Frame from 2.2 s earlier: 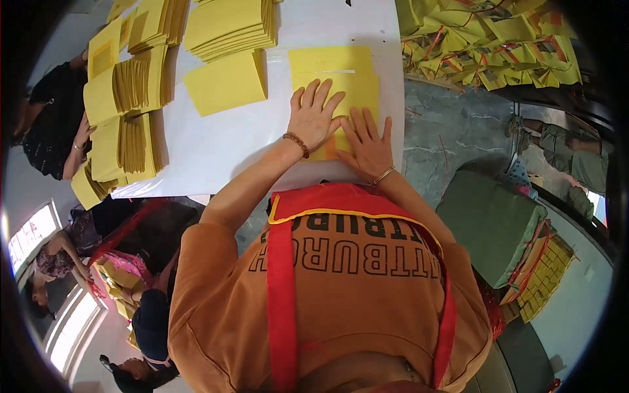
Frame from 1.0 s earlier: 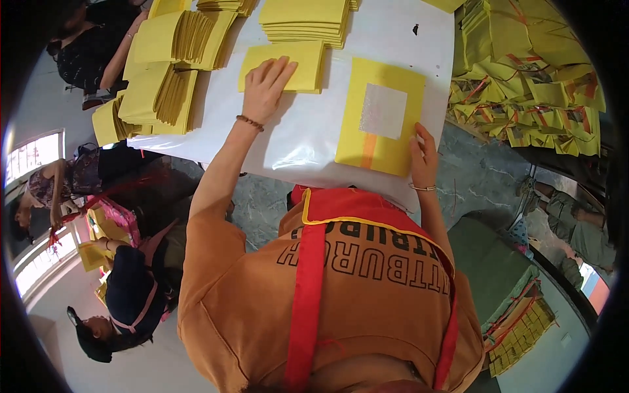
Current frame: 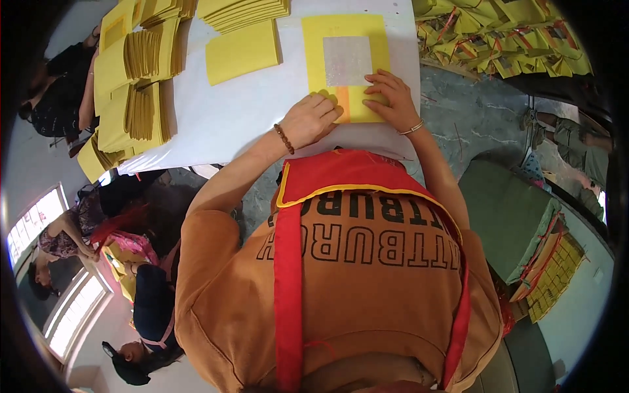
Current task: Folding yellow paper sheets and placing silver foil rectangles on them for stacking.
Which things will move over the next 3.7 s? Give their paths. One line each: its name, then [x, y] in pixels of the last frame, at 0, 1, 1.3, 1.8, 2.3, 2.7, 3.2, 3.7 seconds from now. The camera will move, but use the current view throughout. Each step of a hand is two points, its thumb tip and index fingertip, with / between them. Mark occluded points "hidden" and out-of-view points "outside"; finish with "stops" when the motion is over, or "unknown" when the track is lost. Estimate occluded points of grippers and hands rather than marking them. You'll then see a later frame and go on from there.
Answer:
yellow paper sheets with silver foil: [346, 67] [348, 62] [347, 64] [345, 46] [346, 43] [341, 39] [341, 43] [237, 52]
left hand: [334, 125]/[341, 112] [322, 98]/[326, 86] [309, 90]/[319, 80] [311, 54]/[306, 67] [324, 57]/[311, 37] [358, 81]/[355, 47] [355, 66]/[356, 42] [243, 70]/[251, 44]
right hand: [370, 101]/[368, 91] [376, 97]/[371, 87] [379, 95]/[375, 83] [375, 54]/[387, 44] [375, 50]/[382, 49] [368, 64]/[374, 44] [388, 51]/[381, 37] [390, 84]/[390, 64]

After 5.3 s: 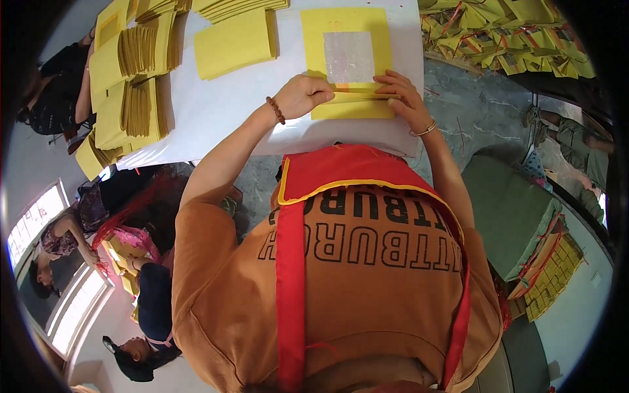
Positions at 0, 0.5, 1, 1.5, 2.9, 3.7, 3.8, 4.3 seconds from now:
yellow paper sheets with silver foil: [348, 57] [348, 57] [348, 57] [347, 55] [348, 56] [352, 86] [350, 94] [353, 76]
left hand: [331, 96]/[326, 96] [334, 112]/[347, 101] [332, 117]/[345, 97] [327, 91]/[336, 72] [332, 98]/[345, 70] [313, 102]/[333, 86] [314, 115]/[329, 101] [321, 89]/[313, 81]
right hand: [384, 105]/[379, 92] [380, 100]/[377, 86] [382, 96]/[377, 84] [387, 94]/[380, 77] [372, 90]/[381, 58] [383, 114]/[387, 107] [380, 127]/[383, 120] [379, 91]/[388, 73]

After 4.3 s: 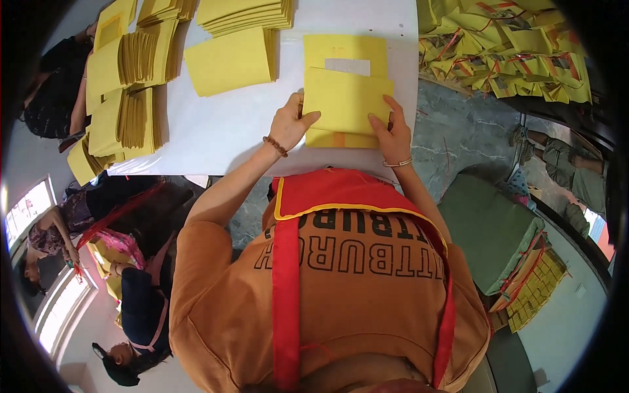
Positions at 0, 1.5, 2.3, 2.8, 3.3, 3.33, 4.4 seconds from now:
yellow paper sheets with silver foil: [348, 102] [348, 104] [241, 61] [241, 58] [240, 56] [239, 56] [231, 56]
left hand: [317, 114]/[309, 104] [344, 122]/[358, 99] [256, 86]/[258, 60] [254, 84]/[259, 62] [254, 80]/[255, 57] [254, 79]/[255, 58] [318, 120]/[317, 116]
right hand: [372, 119]/[382, 101] [397, 115]/[389, 99] [397, 109]/[391, 101] [390, 110]/[390, 99] [371, 128]/[373, 114] [371, 128]/[373, 114] [375, 133]/[375, 115]

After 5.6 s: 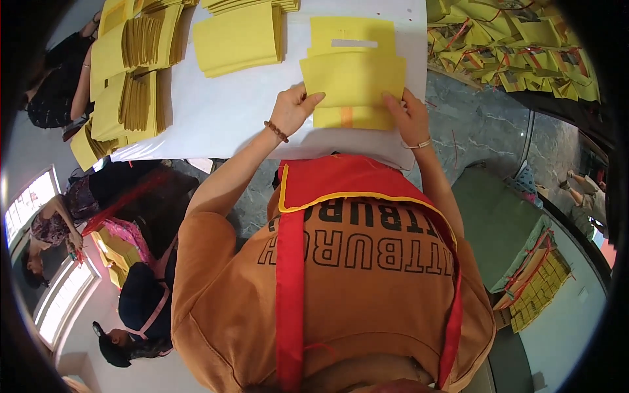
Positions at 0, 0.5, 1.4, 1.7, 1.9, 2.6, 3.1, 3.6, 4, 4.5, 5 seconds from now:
yellow paper sheets with silver foil: [353, 80] [353, 77] [355, 76] [354, 76] [354, 75] [245, 41] [250, 43] [243, 37] [238, 38] stops
left hand: [321, 97]/[320, 96] [321, 82]/[318, 83] [359, 94]/[356, 62] [355, 103]/[358, 71] [356, 98]/[360, 72] [240, 63]/[252, 37] [253, 74]/[255, 42] [252, 45]/[248, 33] [336, 125]/[343, 111] [337, 111]/[336, 108] [337, 107]/[336, 104]
right hand: [383, 99]/[386, 93] [381, 83]/[392, 71] [359, 92]/[362, 67] [360, 89]/[366, 64] [376, 82]/[375, 60] [346, 79]/[342, 65] [278, 82]/[273, 62] [385, 92]/[383, 81] [379, 94]/[380, 82] [382, 90]/[382, 83] [384, 86]/[383, 80]

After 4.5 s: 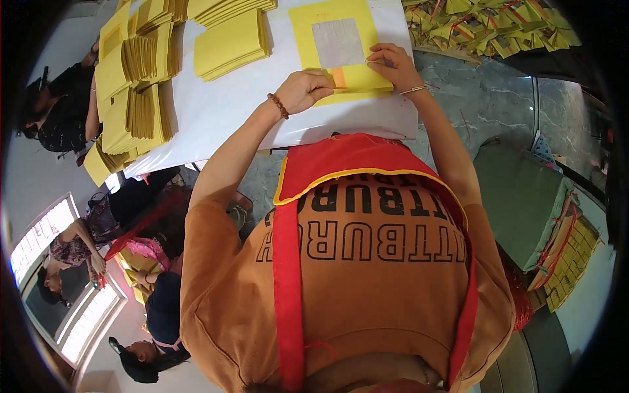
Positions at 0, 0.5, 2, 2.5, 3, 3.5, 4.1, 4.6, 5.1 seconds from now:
yellow paper sheets with silver foil: [337, 47] [338, 47] [337, 43] [336, 41] [346, 76] [345, 68] stops
left hand: [330, 92]/[329, 89] [330, 88]/[329, 86] [321, 77]/[326, 81] [308, 76]/[320, 59] [314, 103]/[319, 95] [316, 80]/[309, 75] [315, 74]/[296, 54] [361, 81]/[358, 54] [353, 82]/[350, 57]
right hand: [372, 66]/[370, 60] [373, 62]/[371, 58] [377, 70]/[371, 61] [380, 69]/[373, 59] [385, 102]/[383, 96] [375, 68]/[384, 61] [376, 68]/[384, 61] [376, 68]/[383, 63] [351, 87]/[356, 60]

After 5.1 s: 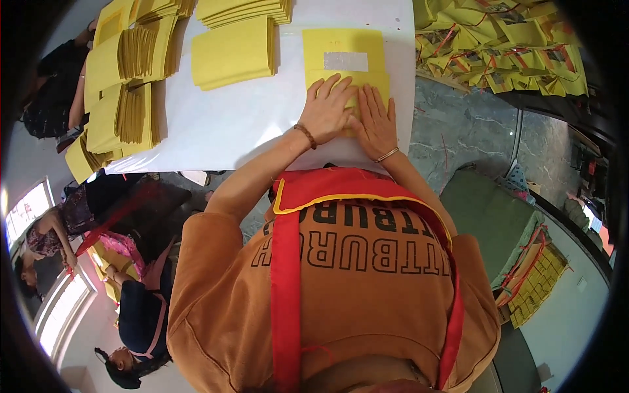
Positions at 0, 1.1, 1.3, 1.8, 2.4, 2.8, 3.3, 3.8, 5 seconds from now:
yellow paper sheets with silver foil: [347, 99] [223, 50] [232, 51] stops
left hand: [352, 113]/[354, 88] [219, 60]/[227, 39] [228, 64]/[238, 42] [241, 79]/[240, 50] [235, 75]/[242, 41] [326, 140]/[335, 123] [322, 120]/[320, 118] [320, 110]/[318, 110] [323, 133]/[335, 95]
right hand: [349, 119]/[359, 91] [395, 108]/[394, 97] [391, 109]/[391, 100] [388, 110]/[389, 99] [376, 114]/[377, 103] [374, 113]/[376, 103] [381, 107]/[375, 105] [374, 117]/[377, 106] [375, 110]/[377, 102]

